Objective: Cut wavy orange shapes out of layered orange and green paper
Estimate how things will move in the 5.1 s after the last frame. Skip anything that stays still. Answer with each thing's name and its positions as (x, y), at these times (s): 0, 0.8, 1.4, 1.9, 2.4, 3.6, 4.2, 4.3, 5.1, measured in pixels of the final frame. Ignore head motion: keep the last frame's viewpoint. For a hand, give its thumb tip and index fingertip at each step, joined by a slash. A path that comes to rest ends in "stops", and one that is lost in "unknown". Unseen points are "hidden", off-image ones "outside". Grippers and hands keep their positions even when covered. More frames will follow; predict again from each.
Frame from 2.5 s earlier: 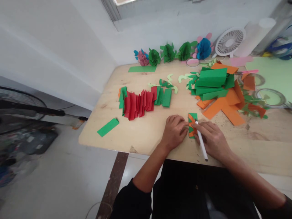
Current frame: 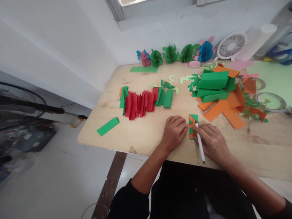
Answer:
left hand: (187, 127)/(189, 127) (187, 132)/(190, 126) (191, 132)/(192, 126) stops

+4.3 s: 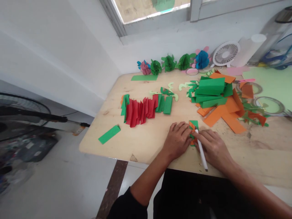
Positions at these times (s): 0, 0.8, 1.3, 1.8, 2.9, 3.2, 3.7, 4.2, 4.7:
white pen: (201, 150) (201, 150) (201, 149) (202, 149) (215, 125) (211, 120) (209, 120) stops
right hand: (198, 142)/(191, 134) (197, 141)/(191, 135) (198, 141)/(191, 133) (198, 141)/(191, 133) (195, 121)/(194, 121) (193, 120)/(194, 121) stops

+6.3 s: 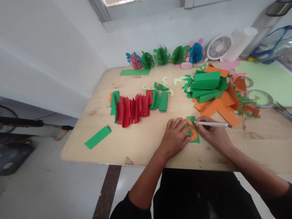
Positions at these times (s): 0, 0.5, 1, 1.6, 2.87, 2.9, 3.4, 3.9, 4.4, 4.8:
white pen: (213, 124) (216, 130) (216, 131) (220, 132) (217, 131) (217, 132) (220, 136) (221, 141) (222, 144) (227, 144)
right hand: (196, 123)/(196, 124) (199, 129)/(198, 128) (198, 130)/(197, 130) (199, 131)/(199, 130) (199, 130)/(198, 130) (199, 130)/(198, 130) (201, 133)/(200, 133) (202, 137)/(202, 137) (203, 139)/(202, 139) (204, 140)/(204, 140)

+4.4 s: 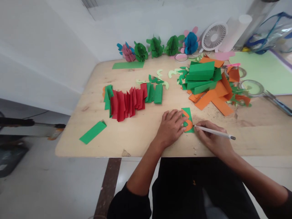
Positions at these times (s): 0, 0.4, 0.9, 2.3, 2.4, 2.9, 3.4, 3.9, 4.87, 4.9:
white pen: (214, 132) (220, 132) (211, 135) (213, 135) (214, 135) (217, 132) (217, 131) (215, 128) (206, 141) (206, 141)
right hand: (197, 128)/(196, 129) (198, 129)/(198, 129) (191, 134)/(190, 133) (194, 132)/(194, 133) (195, 131)/(194, 132) (197, 129)/(197, 130) (197, 128)/(197, 129) (196, 125)/(196, 125) (194, 131)/(187, 126) (194, 131)/(187, 126)

